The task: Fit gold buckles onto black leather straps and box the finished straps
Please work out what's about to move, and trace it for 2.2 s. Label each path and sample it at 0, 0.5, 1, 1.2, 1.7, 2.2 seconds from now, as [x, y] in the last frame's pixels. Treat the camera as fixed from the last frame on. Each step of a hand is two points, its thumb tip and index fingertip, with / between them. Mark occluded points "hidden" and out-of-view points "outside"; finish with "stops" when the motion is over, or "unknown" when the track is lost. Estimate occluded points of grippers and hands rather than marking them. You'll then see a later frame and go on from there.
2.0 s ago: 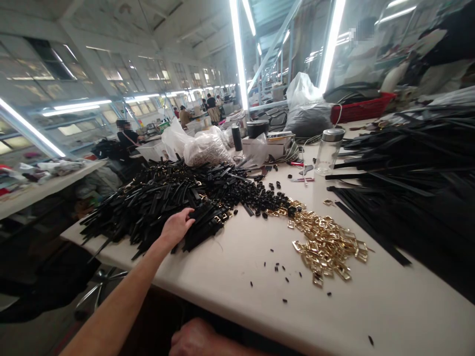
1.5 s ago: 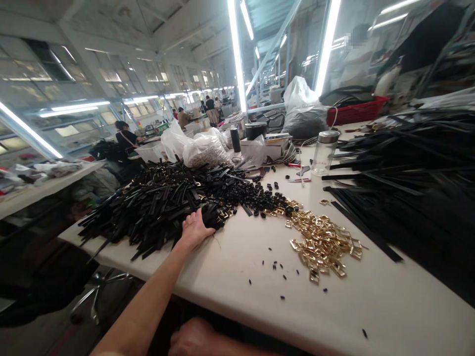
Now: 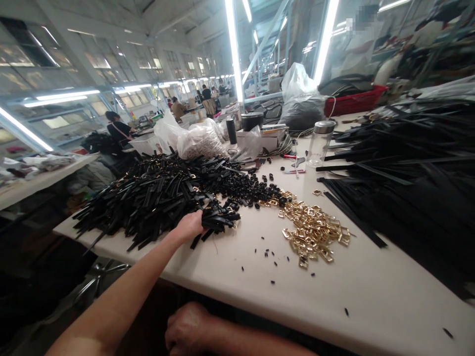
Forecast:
bunch of black straps with gold buckles: [214, 219] [214, 211] [228, 202] [233, 215] [219, 197] [213, 222]
left hand: [202, 228]/[203, 220] [203, 210]/[205, 210] [222, 188]/[222, 194] [228, 199]/[229, 203] [204, 192]/[206, 192] [199, 220]/[209, 210]
right hand: outside/[169, 349] outside/[171, 351] [172, 350]/outside outside/[173, 355] outside outside/[169, 353]

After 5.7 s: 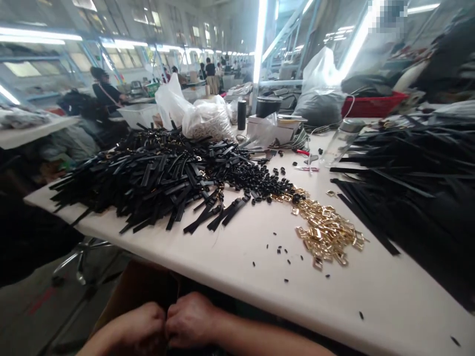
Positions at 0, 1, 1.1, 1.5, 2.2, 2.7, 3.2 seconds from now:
bunch of black straps with gold buckles: [217, 213] [226, 210] [227, 209] [223, 204] [226, 200] [214, 191] [208, 195]

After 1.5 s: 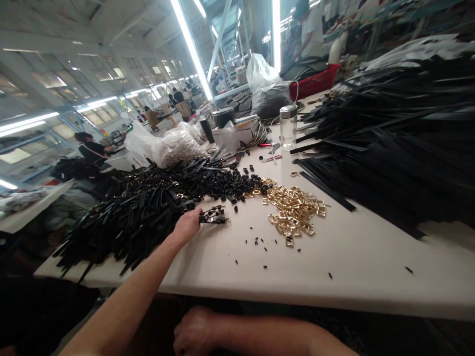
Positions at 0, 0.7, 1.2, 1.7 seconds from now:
bunch of black straps with gold buckles: [206, 217] [205, 213] [193, 208] [186, 215]
left hand: [195, 221]/[202, 216] [204, 204]/[205, 209] [190, 211]/[192, 211] [182, 207]/[184, 210]

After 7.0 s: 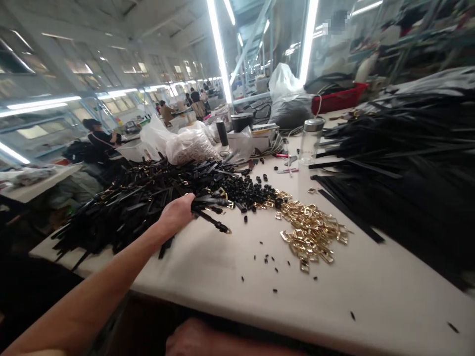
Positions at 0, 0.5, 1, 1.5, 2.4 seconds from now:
bunch of black straps with gold buckles: [202, 208] [212, 231] [215, 233] [216, 233] [210, 228]
left hand: [191, 211]/[194, 206] [205, 255]/[207, 221] [211, 248]/[210, 225] [205, 246]/[205, 239] [201, 220]/[204, 223]

